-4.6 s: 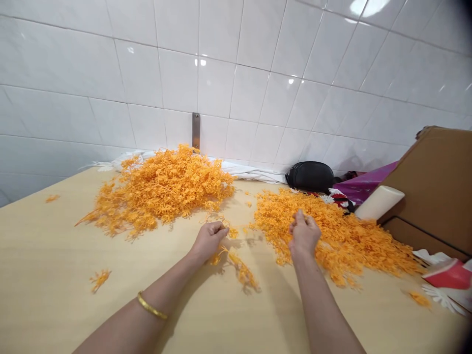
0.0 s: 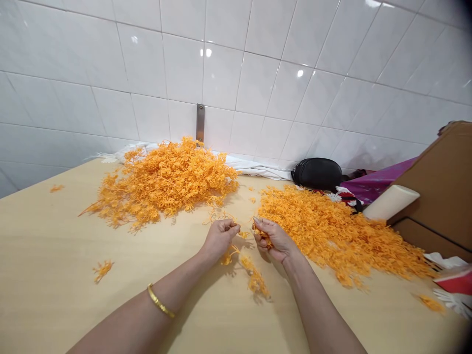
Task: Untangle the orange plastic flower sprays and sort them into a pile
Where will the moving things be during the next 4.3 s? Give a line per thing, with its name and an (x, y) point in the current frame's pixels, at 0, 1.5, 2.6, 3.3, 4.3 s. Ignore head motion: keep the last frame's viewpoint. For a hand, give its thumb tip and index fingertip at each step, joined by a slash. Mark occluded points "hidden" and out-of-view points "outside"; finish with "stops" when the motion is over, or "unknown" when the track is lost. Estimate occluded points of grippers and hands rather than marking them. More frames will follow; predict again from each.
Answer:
orange plastic flower spray: (243, 259) (237, 263) (237, 253) (244, 269) (239, 244)
left hand: (243, 225)/(238, 234) (239, 227)/(234, 236) (228, 217)/(226, 227) (245, 227)/(238, 240) (234, 218)/(234, 220)
right hand: (253, 220)/(257, 227) (261, 213)/(263, 214) (254, 214)/(257, 220) (258, 216)/(263, 227) (240, 245)/(246, 251)

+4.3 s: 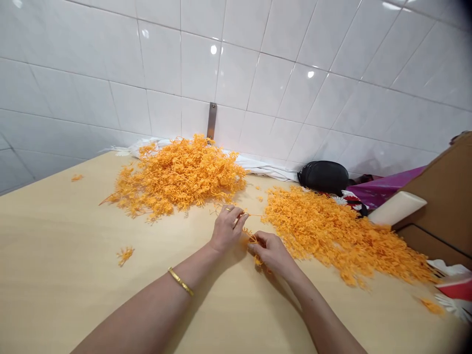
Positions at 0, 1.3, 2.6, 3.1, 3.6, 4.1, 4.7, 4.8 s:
orange plastic flower spray: (250, 239) (252, 234) (251, 243) (237, 227) (253, 227) (271, 225) (254, 246) (255, 249)
left hand: (246, 214)/(245, 216) (255, 219)/(251, 223) (252, 227)/(251, 226) (232, 215)/(230, 215) (251, 212)/(244, 213) (282, 211)/(275, 214) (250, 230)/(249, 234) (255, 235)/(253, 237)
right hand: (251, 241)/(256, 246) (253, 217)/(250, 210) unknown

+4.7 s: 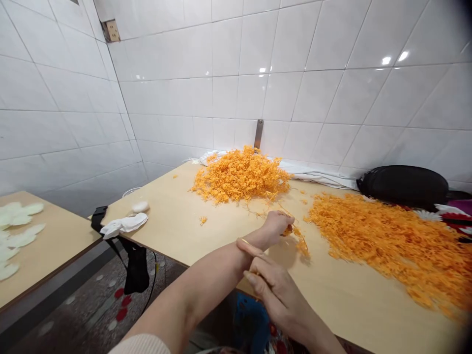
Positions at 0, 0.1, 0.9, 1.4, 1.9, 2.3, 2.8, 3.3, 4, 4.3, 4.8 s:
orange plastic flower spray: (294, 232) (296, 235) (289, 228) (291, 226) (290, 222) (288, 220) (288, 216) (288, 219) (290, 220) (284, 217) (285, 214)
left hand: (291, 220)/(290, 221) (296, 225)/(294, 225) (287, 213)/(284, 212) (294, 221)/(289, 224) (300, 224)/(291, 229) (293, 219)/(287, 225) (292, 216)/(289, 223) (294, 223)/(288, 230) (297, 223)/(291, 230) (294, 220)/(287, 227) (288, 214)/(288, 218)
right hand: (255, 276)/(261, 297) (260, 261)/(267, 280) (292, 216)/(290, 222) (297, 209)/(299, 218) (295, 215)/(295, 220) (349, 214)/(347, 219) (314, 208)/(312, 213) (345, 211)/(348, 216) (301, 211)/(303, 222) (336, 208)/(335, 216) (305, 211)/(304, 213)

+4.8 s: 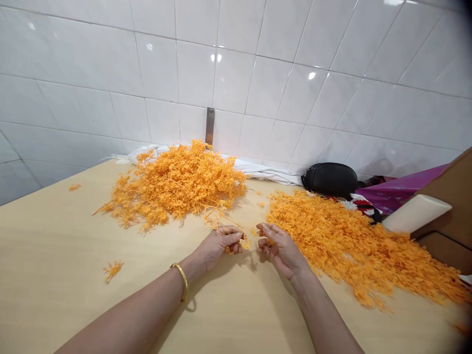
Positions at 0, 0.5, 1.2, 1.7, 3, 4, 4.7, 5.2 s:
orange plastic flower spray: (237, 234) (235, 238) (242, 235) (226, 230) (230, 236) (236, 243) (239, 248) (245, 272)
left hand: (242, 235)/(241, 240) (246, 239)/(243, 246) (251, 242)/(244, 251) (237, 231)/(230, 239) (229, 221)/(233, 224) (238, 232)/(237, 236) (255, 264)/(253, 271) (234, 286)/(233, 295)
right hand: (261, 227)/(259, 227) (250, 235)/(256, 245) (266, 218)/(272, 236) unknown

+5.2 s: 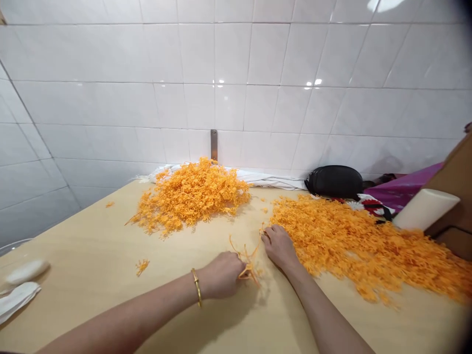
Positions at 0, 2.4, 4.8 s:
left hand: (240, 278)/(238, 284) (233, 209)/(235, 213) (172, 192)/(177, 189)
right hand: (264, 234)/(264, 238) (250, 238)/(250, 244) (194, 194)/(197, 206)

